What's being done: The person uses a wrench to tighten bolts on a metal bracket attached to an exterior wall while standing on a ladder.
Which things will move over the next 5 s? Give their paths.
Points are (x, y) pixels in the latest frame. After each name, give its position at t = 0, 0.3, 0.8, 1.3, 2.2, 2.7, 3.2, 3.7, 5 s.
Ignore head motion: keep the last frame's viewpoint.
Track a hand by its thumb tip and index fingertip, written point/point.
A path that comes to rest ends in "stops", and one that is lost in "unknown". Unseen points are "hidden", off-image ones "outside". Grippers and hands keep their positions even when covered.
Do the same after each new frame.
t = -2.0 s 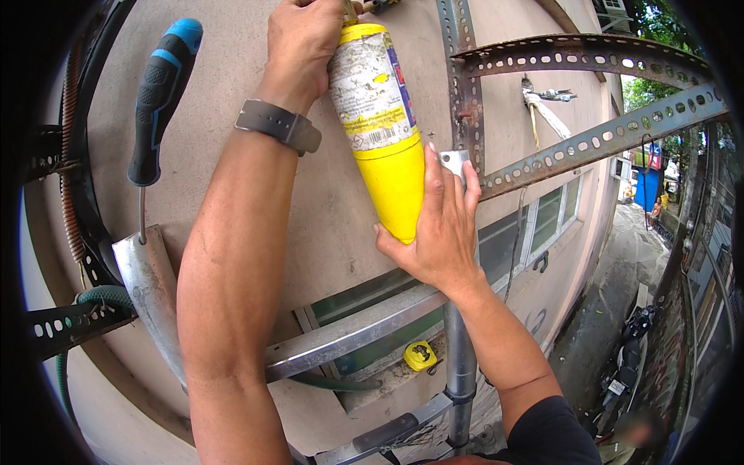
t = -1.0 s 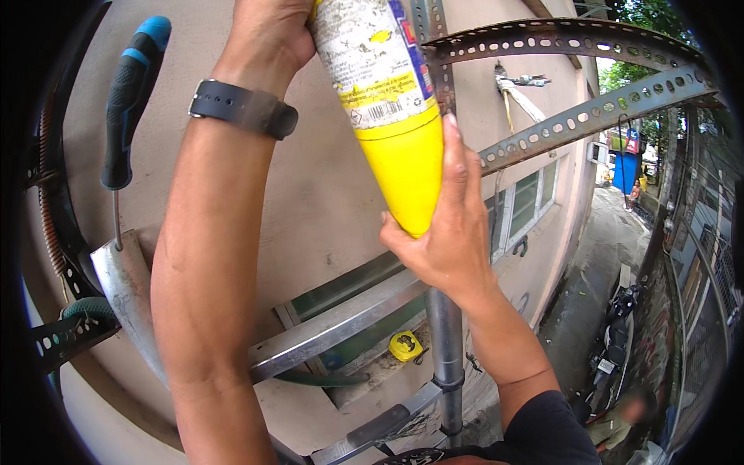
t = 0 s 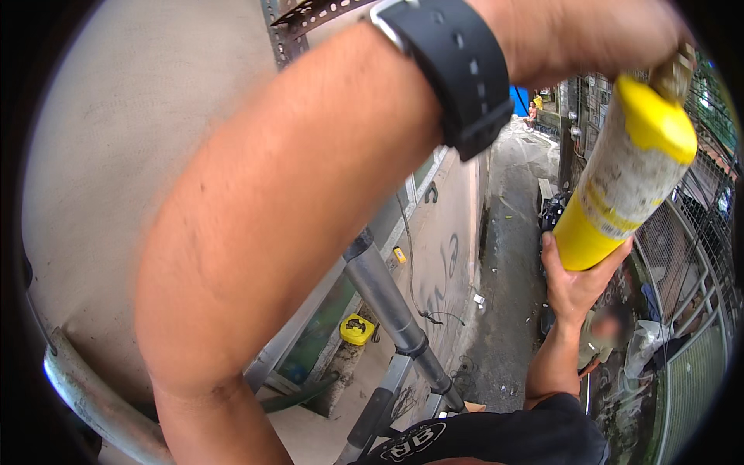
yellow gas torch cylinder: (621, 180) (594, 251) (540, 318) (540, 341) (530, 356) (525, 365) stops
right hand: (547, 236)/(620, 213) (555, 291)/(598, 273) (528, 353)/(551, 330) (531, 370)/(551, 346) (386, 279)/(399, 268) (417, 272)/(417, 268) (346, 238)/(352, 210) (344, 196)/(332, 205) (370, 251)/(353, 257)

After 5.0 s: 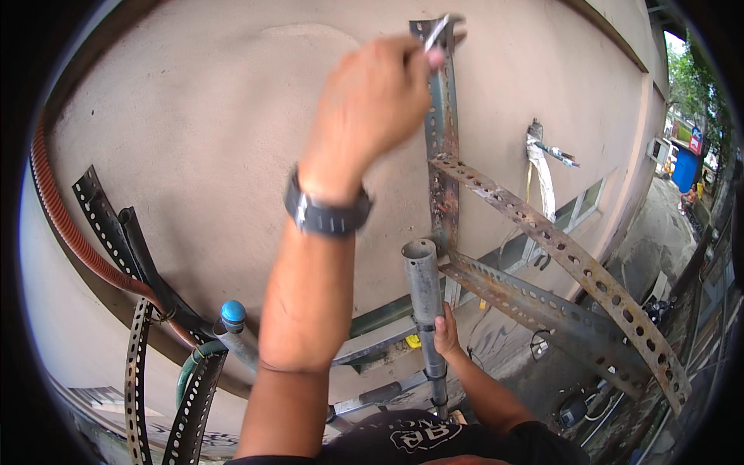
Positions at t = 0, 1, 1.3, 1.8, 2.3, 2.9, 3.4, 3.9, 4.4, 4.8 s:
silver adjustable wrench: (432, 42) (408, 46) (411, 46) (411, 48) (406, 47) (413, 47) (414, 49) (406, 68) (426, 81) (415, 124)
left hand: (440, 56)/(420, 65) (409, 46)/(377, 47) (415, 47)/(385, 43) (417, 50)/(383, 46) (407, 47)/(371, 47) (411, 47)/(379, 50) (419, 47)/(373, 57) (403, 75)/(377, 98) (427, 92)/(429, 103) (429, 86)/(441, 108)

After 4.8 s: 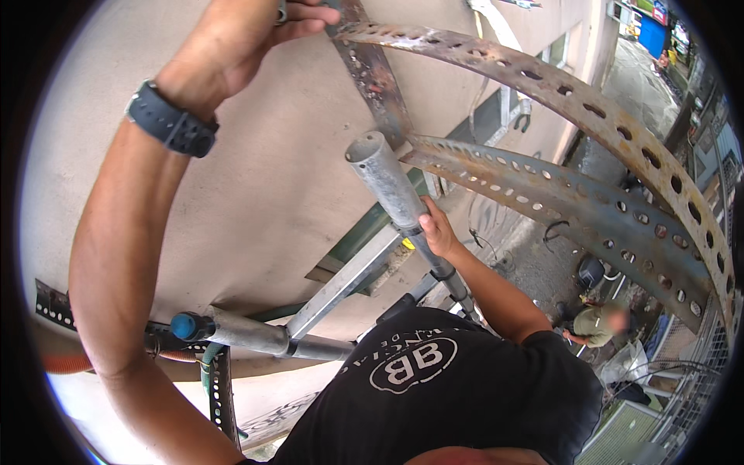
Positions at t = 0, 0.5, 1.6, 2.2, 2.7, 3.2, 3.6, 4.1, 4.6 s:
silver adjustable wrench: (281, 12) hidden hidden (369, 121) (375, 173) (401, 158) hidden outside outside
right hand: (422, 216)/(415, 200) (420, 217)/(414, 202) (420, 195)/(418, 177) (416, 209)/(419, 186) (387, 242)/(384, 209) (436, 194)/(435, 172) unknown

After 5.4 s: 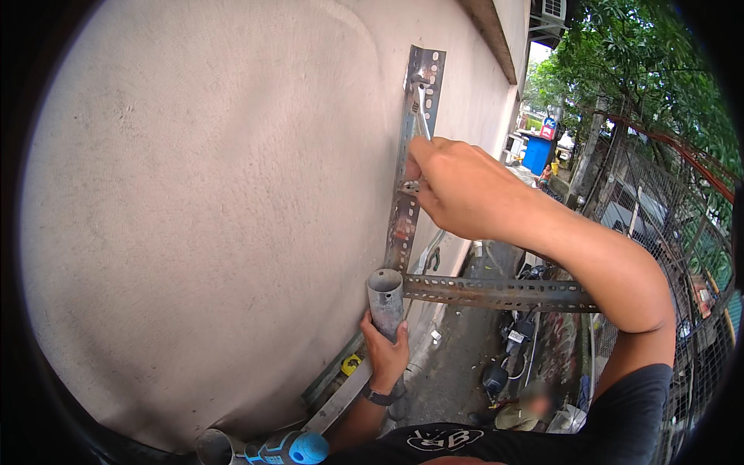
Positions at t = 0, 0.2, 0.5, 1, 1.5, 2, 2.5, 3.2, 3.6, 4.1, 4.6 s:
silver adjustable wrench: (423, 126) (452, 110) (454, 35) (420, 58) (401, 43) (393, 91) (426, 97) (422, 44) (422, 45) (426, 42) (429, 49)
right hand: (428, 180)/(429, 166) (459, 144)/(449, 137) (466, 14)/(453, 29) (405, 41)/(416, 62) (398, 45)/(410, 68) (388, 97)/(412, 110) (432, 150)/(436, 142) (410, 12)/(427, 39) (406, 16)/(423, 41) (412, 15)/(425, 33) (405, 23)/(427, 50)

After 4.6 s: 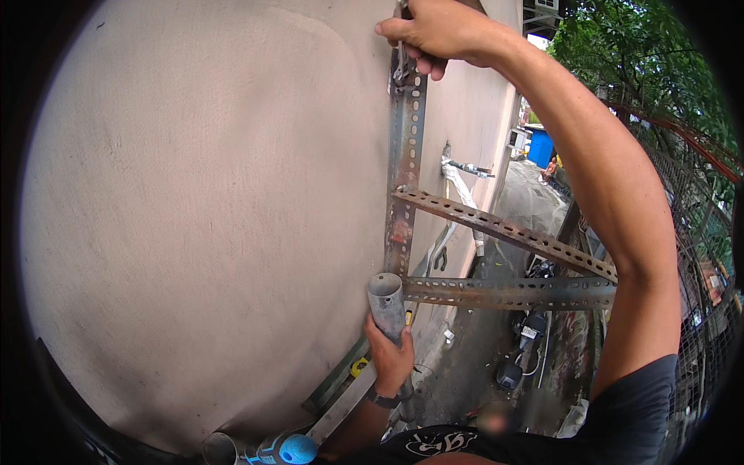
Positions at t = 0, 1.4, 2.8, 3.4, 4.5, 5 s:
silver adjustable wrench: (401, 51) (379, 42) (385, 111) (401, 42) (410, 49) (408, 47)
right hand: (374, 28)/(401, 52) (356, 20)/(389, 47) (381, 152)/(384, 142) (395, 12)/(402, 30) (392, 55)/(408, 48) (405, 14)/(406, 28)

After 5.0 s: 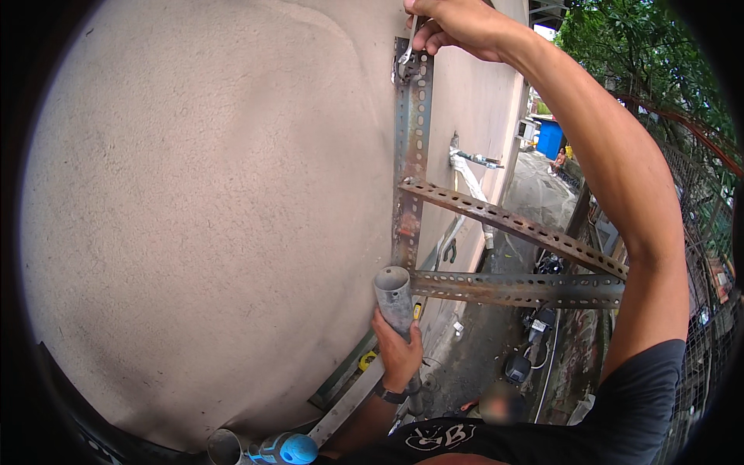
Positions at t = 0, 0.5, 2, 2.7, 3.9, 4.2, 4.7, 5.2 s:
silver adjustable wrench: (412, 35) (400, 49) (414, 31) (425, 52) (407, 98) (433, 31) (401, 35) (430, 31)
right hand: (407, 2)/(409, 16) (391, 62)/(394, 55) outside/(415, 5) (417, 61)/(422, 53) (403, 150)/(400, 143) (428, 14)/(434, 13) (396, 35)/(397, 28) (419, 35)/(421, 32)

